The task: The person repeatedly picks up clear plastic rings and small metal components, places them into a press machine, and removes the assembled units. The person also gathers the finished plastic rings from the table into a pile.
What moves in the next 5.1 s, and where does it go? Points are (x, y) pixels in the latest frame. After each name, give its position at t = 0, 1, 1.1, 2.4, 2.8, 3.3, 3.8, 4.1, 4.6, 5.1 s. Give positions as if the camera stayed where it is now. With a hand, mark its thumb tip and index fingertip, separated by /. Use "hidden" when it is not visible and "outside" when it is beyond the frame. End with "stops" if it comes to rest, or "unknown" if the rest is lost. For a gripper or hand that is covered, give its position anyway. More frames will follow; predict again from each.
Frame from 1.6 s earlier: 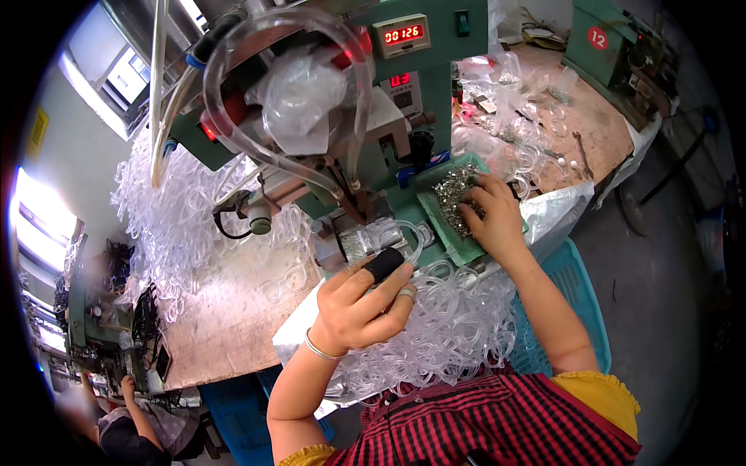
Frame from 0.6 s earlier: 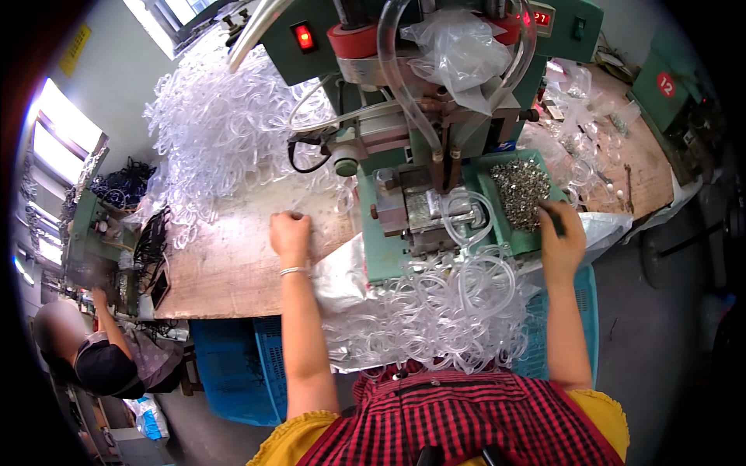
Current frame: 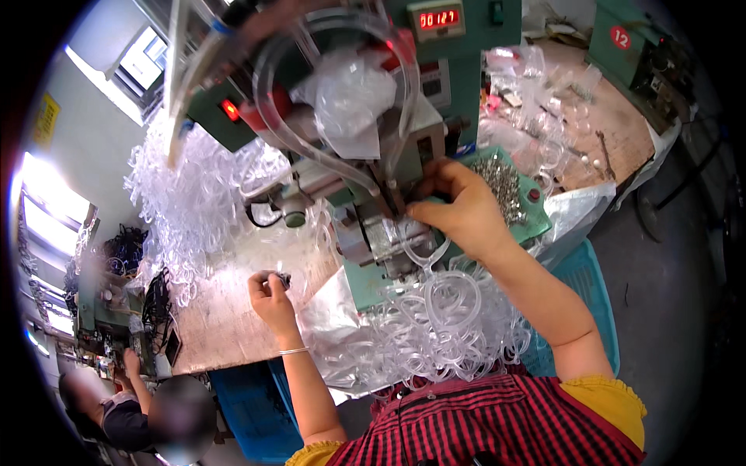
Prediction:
clear plastic double-ring frame: (272, 273) (437, 263) (438, 264) (432, 270) (432, 270) hidden hidden hidden hidden hidden
clear plastic double-ring frame: hidden hidden hidden (286, 263) (265, 255) (385, 269) (427, 259) (424, 274) stops
clear plastic double-ring frame: hidden hidden hidden hidden hidden hidden hidden (236, 275) (280, 277) (273, 254)
left hand: (273, 273)/(272, 274) (427, 286)/(423, 288) (427, 287)/(424, 285) (289, 253)/(291, 254) (250, 274)/(243, 266) (382, 282)/(373, 289) (430, 283)/(429, 287) (355, 301)/(350, 293) (279, 280)/(279, 272) (280, 253)/(279, 259)
right hand: (412, 211)/(413, 176) (481, 194)/(483, 183) (471, 189)/(472, 179) (441, 206)/(440, 187) (407, 212)/(409, 171) (480, 211)/(476, 188) (473, 204)/(470, 195) (505, 186)/(501, 178) (515, 208)/(515, 197) (435, 206)/(435, 181)

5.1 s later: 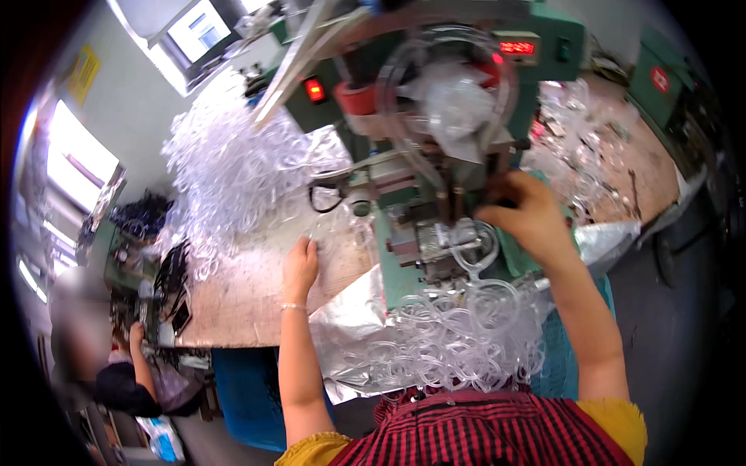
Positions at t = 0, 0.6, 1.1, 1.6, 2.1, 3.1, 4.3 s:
clear plastic double-ring frame: (308, 242) (341, 190) (473, 278) (484, 274) (481, 277) (481, 277) hidden
clear plastic double-ring frame: hidden hidden hidden hidden (315, 257) (326, 264) (485, 272)
left hand: (314, 243)/(311, 248) (325, 214)/(309, 201) (450, 294)/(450, 301) (474, 299)/(478, 293) (305, 248)/(312, 243) (317, 255)/(316, 251) (473, 292)/(475, 293)
right hand: (486, 219)/(488, 196) (450, 227)/(459, 181) (518, 232)/(519, 208) (538, 207)/(538, 200) (517, 212)/(515, 201) (464, 221)/(472, 184) (540, 209)/(543, 206)

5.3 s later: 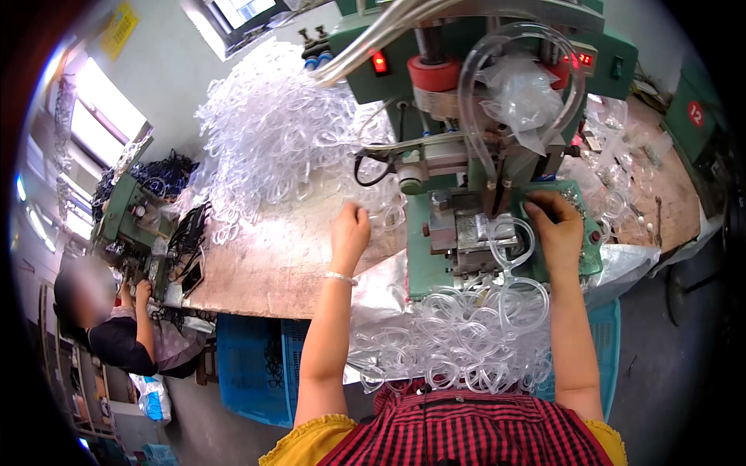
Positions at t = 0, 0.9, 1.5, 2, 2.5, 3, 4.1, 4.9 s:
clear plastic double-ring frame: (356, 207) (339, 224) (507, 275) (516, 273) (510, 279) (510, 279) hidden hidden
clear plastic double-ring frame: hidden hidden (343, 238) (343, 238) (343, 238) (337, 239) (421, 201) (420, 166)
left hand: (360, 211)/(359, 215) (349, 224)/(340, 205) (496, 287)/(492, 292) (500, 292)/(502, 289) (341, 239)/(344, 232) (339, 262)/(345, 254) (403, 218)/(387, 210) (389, 161)/(377, 160)
right hand: (534, 211)/(535, 202) (495, 215)/(500, 177) (563, 241)/(571, 226) (572, 216)/(573, 208) (552, 222)/(554, 214) (586, 262)/(588, 253) (490, 217)/(502, 181) (497, 221)/(515, 183)

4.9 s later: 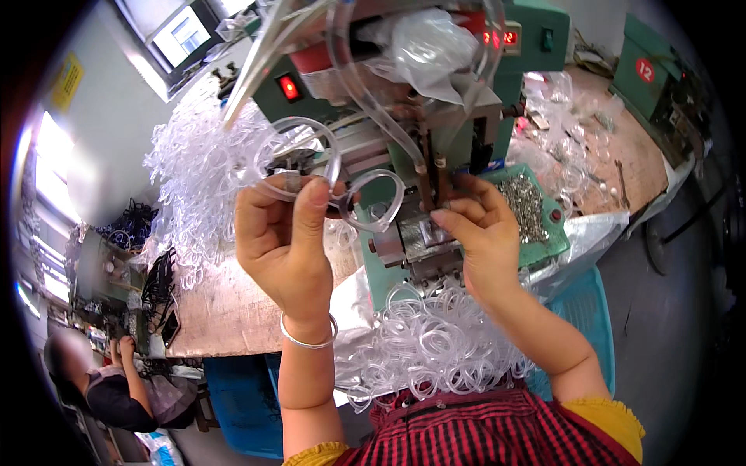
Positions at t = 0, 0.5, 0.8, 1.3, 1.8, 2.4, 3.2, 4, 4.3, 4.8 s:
clear plastic double-ring frame: (338, 186) (168, 269) (156, 209) (175, 162) hidden hidden hidden hidden hidden hidden
large heap of clear plastic rings: (204, 169) (204, 169) (204, 169) (200, 165) (206, 179) (175, 241) (221, 196) (210, 202) (205, 213) (198, 251)
left hand: (307, 189)/(296, 189) (159, 260)/(168, 261) (147, 204)/(155, 198) (178, 159)/(188, 157) (246, 145)/(219, 148) (154, 216)/(165, 216) (231, 257)/(229, 256) (199, 303)/(204, 296) (208, 299)/(210, 292) (244, 297)/(248, 288)
right hand: (438, 223)/(452, 180) (552, 212)/(548, 196) (575, 217)/(570, 205) (581, 226)/(576, 218) (568, 213)/(561, 209) (249, 346)/(231, 335) (246, 261)/(257, 262) (204, 174)/(207, 147) (215, 170)/(217, 147) (244, 222)/(244, 199)

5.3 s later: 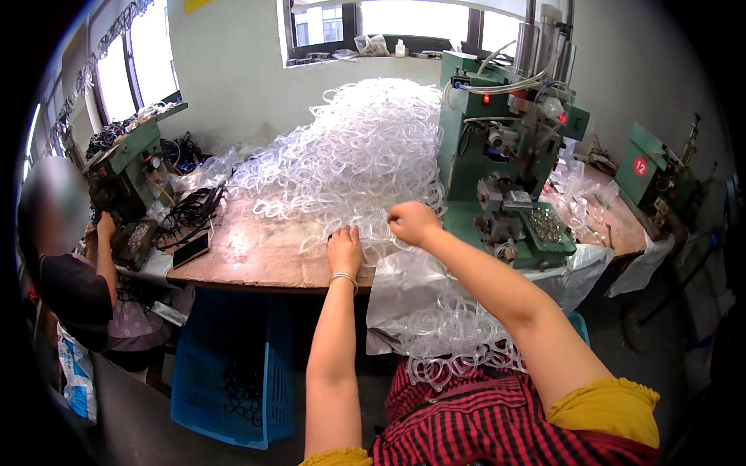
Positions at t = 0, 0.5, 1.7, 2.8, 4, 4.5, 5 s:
large heap of clear plastic rings: (367, 157) (363, 158) (379, 158) (386, 175) (376, 178) stops
small pile of assembled clear rings: (455, 340) (455, 340) (455, 340) (455, 340) (455, 340) (455, 340) (467, 328)
left hand: (357, 231)/(348, 229) (269, 168)/(255, 177) (315, 108)/(308, 114) (391, 169)/(382, 160) (419, 387)/(414, 394) (346, 386)/(337, 386) (386, 281)/(383, 288)
right hand: (395, 224)/(393, 221) (486, 242)/(483, 234) (478, 260)/(472, 253) (401, 210)/(400, 203) (552, 243)/(549, 240) (548, 242)/(545, 238) (543, 284)/(540, 279)

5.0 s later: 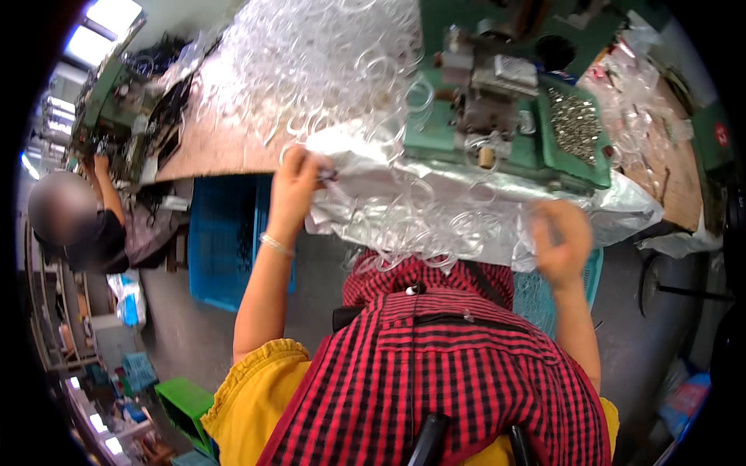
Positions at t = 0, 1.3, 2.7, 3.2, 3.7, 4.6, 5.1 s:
clear plastic double-ring frame: hidden (388, 166) (536, 114) (536, 114) (536, 114) hidden hidden
clear plastic double-ring frame: hidden hidden hidden hidden (302, 28) (495, 91) (538, 127)
small pile of assembled clear rings: (425, 233) (481, 250) (493, 239) stops
left hand: (317, 164)/(318, 170) (393, 168)/(395, 188) (435, 156)/(442, 137) (375, 86)/(389, 69) (308, 21)/(309, 18) (488, 67)/(501, 77) (533, 102)/(545, 130)
right hand: (539, 219)/(537, 210) (511, 240)/(509, 223) (580, 118)/(582, 110) (567, 123)/(568, 114) (572, 121)/(575, 107) (559, 109)/(567, 91) (591, 125)/(593, 121)

